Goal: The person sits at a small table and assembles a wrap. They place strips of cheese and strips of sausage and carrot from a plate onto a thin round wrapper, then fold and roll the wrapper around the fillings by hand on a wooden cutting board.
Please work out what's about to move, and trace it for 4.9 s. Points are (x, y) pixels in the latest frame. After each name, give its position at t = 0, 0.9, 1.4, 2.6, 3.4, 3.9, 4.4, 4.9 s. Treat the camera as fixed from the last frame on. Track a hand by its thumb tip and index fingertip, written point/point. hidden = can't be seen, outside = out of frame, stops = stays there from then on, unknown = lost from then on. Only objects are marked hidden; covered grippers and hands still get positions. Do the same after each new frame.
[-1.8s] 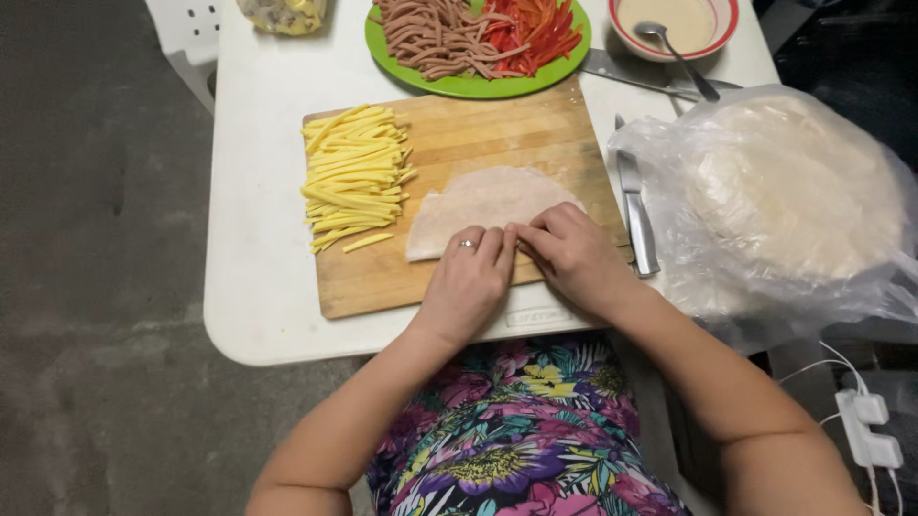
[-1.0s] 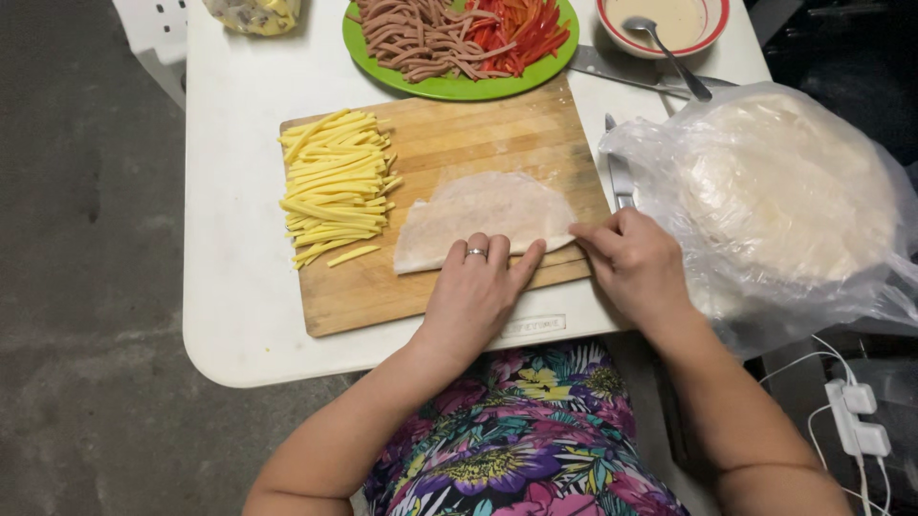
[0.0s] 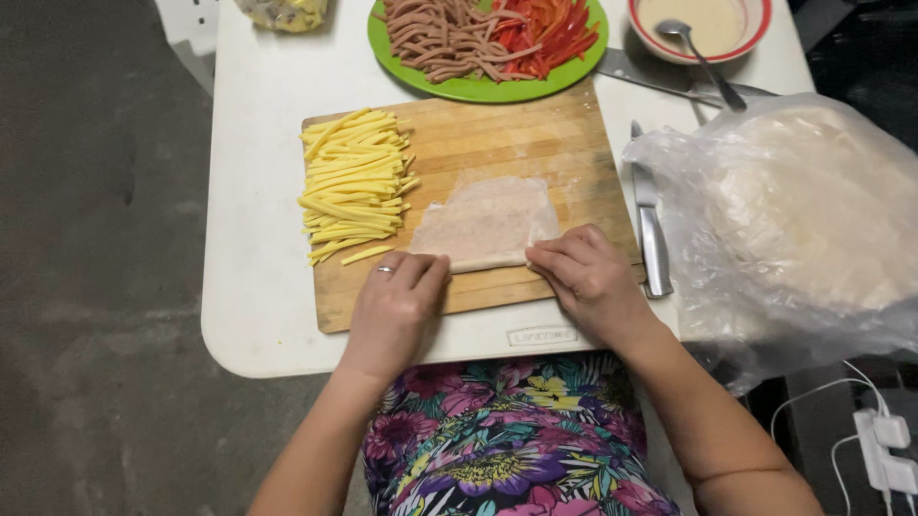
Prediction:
filled spring roll wrapper: (488, 226) (568, 209) (562, 223) (523, 267) (531, 260) (524, 267) stops
left hand: (443, 282)/(444, 261) (528, 255)/(527, 246) (529, 274)/(525, 264) (482, 303)/(477, 293) (475, 300)/(478, 295) (464, 318)/(467, 301) (465, 304)/(471, 273) (467, 298)/(473, 271)
right hand: (535, 271)/(529, 252) (608, 251)/(606, 234) (598, 267)/(592, 249) (566, 300)/(564, 287) (586, 294)/(574, 277) (576, 296)/(565, 282) (573, 297)/(566, 276) (581, 287)/(560, 266)

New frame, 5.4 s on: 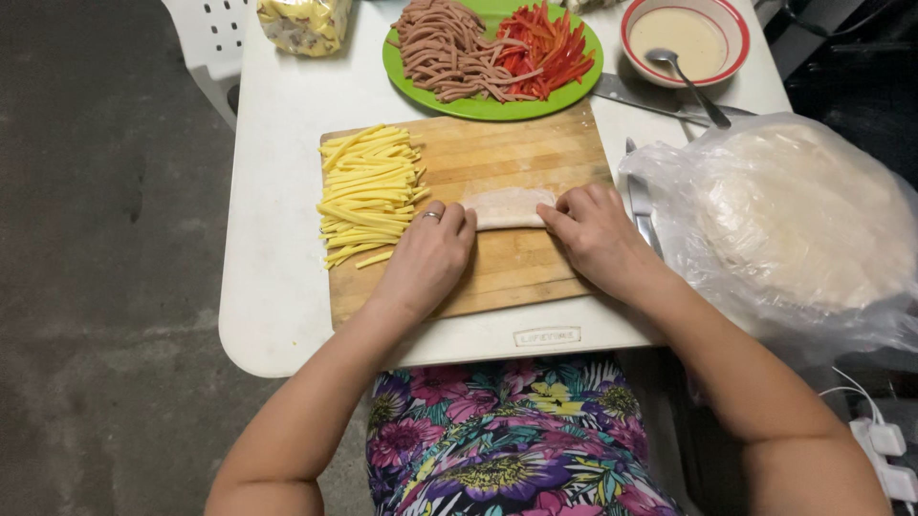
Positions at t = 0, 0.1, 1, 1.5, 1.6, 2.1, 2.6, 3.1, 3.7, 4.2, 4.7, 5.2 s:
filled spring roll wrapper: (508, 212) (516, 220) (505, 247) (515, 222) (519, 220) (517, 236) (515, 238) (510, 235) (513, 234) stops
metal spoon: (687, 82) (687, 82) (687, 82) (687, 82) (687, 82) (696, 74) (702, 55) (570, 223) (578, 217) (572, 224) (605, 172) (700, 58)
left hand: (459, 241)/(465, 215) (465, 251)/(479, 216) (544, 316)/(537, 255) (561, 292)/(546, 232) (562, 288)/(547, 230) (561, 303)/(546, 247) (560, 304)/(544, 248) (557, 298)/(542, 243) (560, 299)/(545, 244) stops
right hand: (557, 233)/(539, 208) (565, 239)/(544, 211) (558, 275)/(539, 252) (576, 237)/(572, 210) (626, 147)/(635, 116) (708, 103)/(715, 84) (727, 86)/(738, 62) (606, 236)/(607, 226) (618, 236)/(614, 225) (606, 241)/(608, 230) (654, 191)/(639, 178) (727, 82)/(725, 66)

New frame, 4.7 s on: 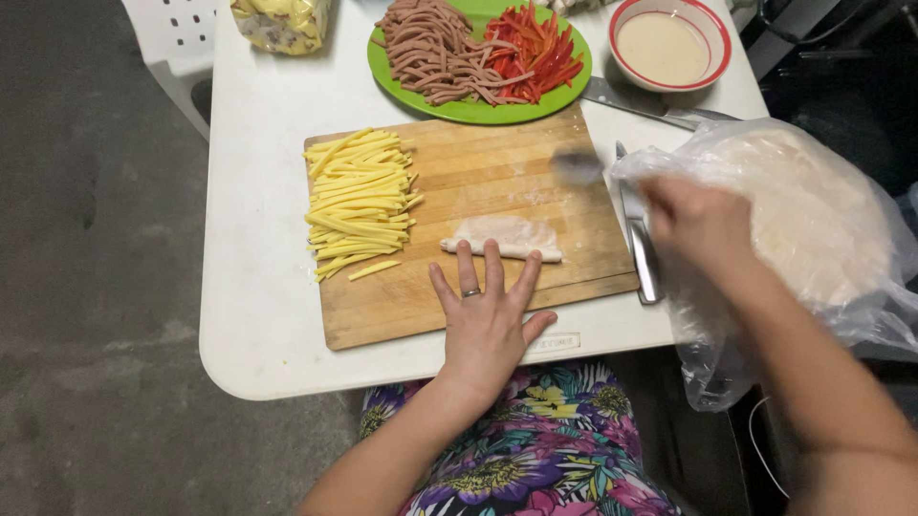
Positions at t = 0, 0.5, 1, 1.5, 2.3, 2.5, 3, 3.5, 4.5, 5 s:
filled spring roll wrapper: (501, 242) (504, 247) (501, 246) (501, 246) (501, 244) (502, 244) (492, 247) (499, 246) (506, 243) (519, 238)
metal spoon: (598, 172) (701, 49) (543, 216) (528, 211) (695, 53) (600, 100) (490, 218) (529, 216) (669, 69) (685, 73)
left hand: (553, 316)/(536, 254) (556, 322)/(538, 259) (553, 317)/(536, 255) (554, 316)/(537, 253) (554, 318)/(535, 255) (554, 318)/(536, 254) (554, 317)/(535, 254) (552, 316)/(535, 253) (542, 319)/(535, 254) (502, 275)/(492, 234)
right hand: (654, 194)/(638, 180) (730, 75)/(729, 57) (582, 232)/(589, 222) (568, 231)/(571, 217) (719, 72)/(717, 59) (651, 135)/(639, 113) (534, 232)/(532, 218) (570, 236)/(568, 226) (674, 104)/(681, 74) (551, 258)/(553, 248)

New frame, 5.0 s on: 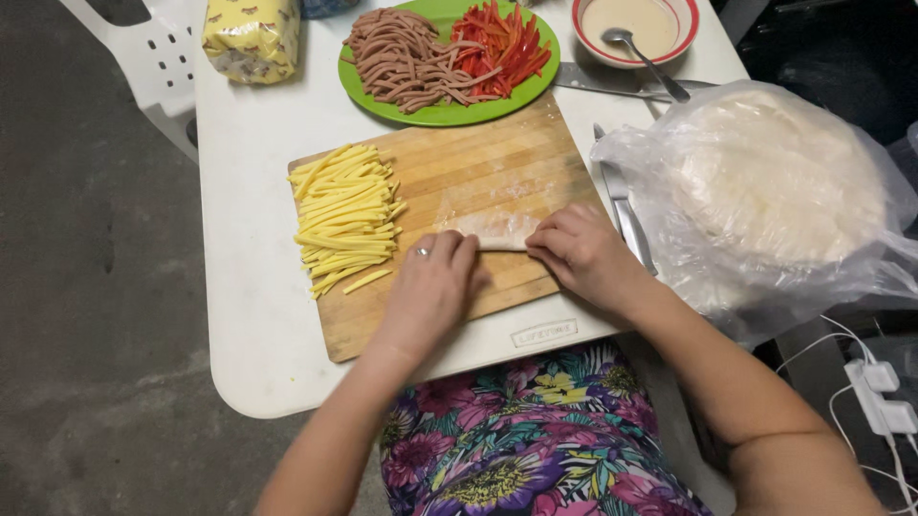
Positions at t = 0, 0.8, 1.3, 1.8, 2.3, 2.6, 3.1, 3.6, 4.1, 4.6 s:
filled spring roll wrapper: (501, 239) (490, 227) (489, 218) (490, 212) (491, 209) (492, 207) (495, 222) (506, 245) (486, 221) (527, 70)
left hand: (489, 276)/(475, 238) (445, 248)/(457, 224) (444, 241)/(452, 214) (445, 231)/(453, 200) (447, 229)/(454, 203) (445, 227)/(450, 192) (447, 240)/(452, 225) (452, 254)/(458, 232) (448, 246)/(456, 211) (509, 188)/(511, 146)
right hand: (534, 255)/(534, 245) (541, 247)/(523, 219) (538, 232)/(521, 207) (534, 227)/(521, 205) (538, 217)/(525, 202) (534, 218)/(527, 197) (533, 228)/(533, 216) (555, 241)/(548, 221) (519, 238)/(503, 212) (549, 68)/(536, 68)

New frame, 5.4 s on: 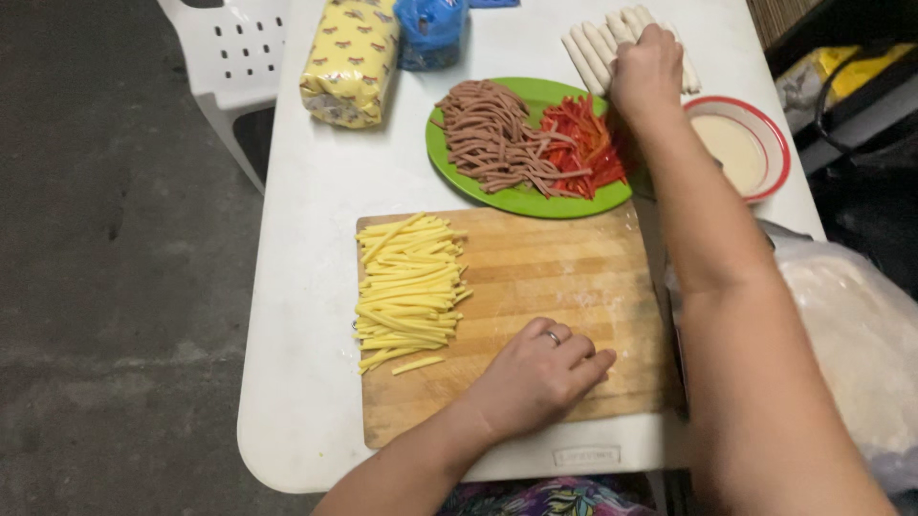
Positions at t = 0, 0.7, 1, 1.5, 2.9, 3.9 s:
clear plastic bag of wrappers: (846, 337) (846, 337) (846, 337) (803, 366) (819, 349) (821, 354)
stack of round white wrappers: hidden hidden hidden hidden (857, 379) (909, 378)
left hand: (599, 382)/(607, 358) (608, 403)/(618, 388) (633, 425)/(640, 410) outside (809, 398)/(859, 375) (831, 400)/(894, 379)
right hand: (616, 55)/(621, 49) (916, 371)/(899, 330) (844, 474)/(898, 462) outside (905, 420)/(916, 408) outside

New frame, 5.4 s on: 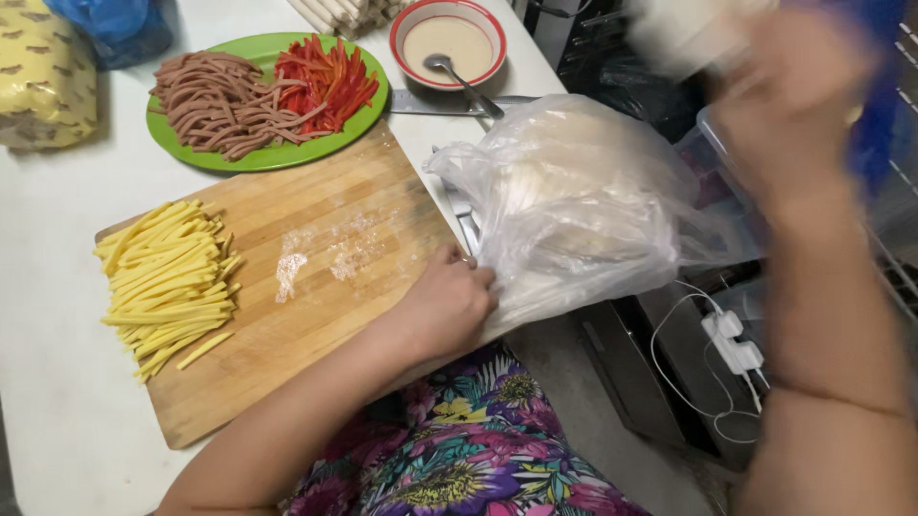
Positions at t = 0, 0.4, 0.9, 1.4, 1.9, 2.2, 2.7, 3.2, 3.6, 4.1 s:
clear plastic bag of wrappers: (567, 201) (571, 241) (578, 267) (566, 269) stops
stack of round white wrappers: (691, 32) (588, 153) (593, 151) (578, 156) stops
single thin round wrapper: hidden hidden hidden hidden (584, 148) (582, 149) (578, 146) (599, 120) (702, 86) (758, 93)
left hand: (485, 309)/(487, 303) (529, 282)/(535, 241) (552, 272)/(539, 266) (516, 242)/(533, 212) (513, 249)/(529, 213) (513, 251)/(527, 217) (514, 245)/(535, 201) (542, 245)/(535, 206) (570, 222)/(551, 199) (561, 258)/(564, 216)
right hand: (739, 83)/(741, 49) (600, 217)/(594, 197) (577, 226)/(584, 214) (555, 224)/(561, 210) (548, 222)/(553, 212) (553, 220)/(560, 213) (571, 199)/(564, 194) (631, 101)/(643, 78) (763, 28)/(767, 22) (875, 19)/(864, 3)

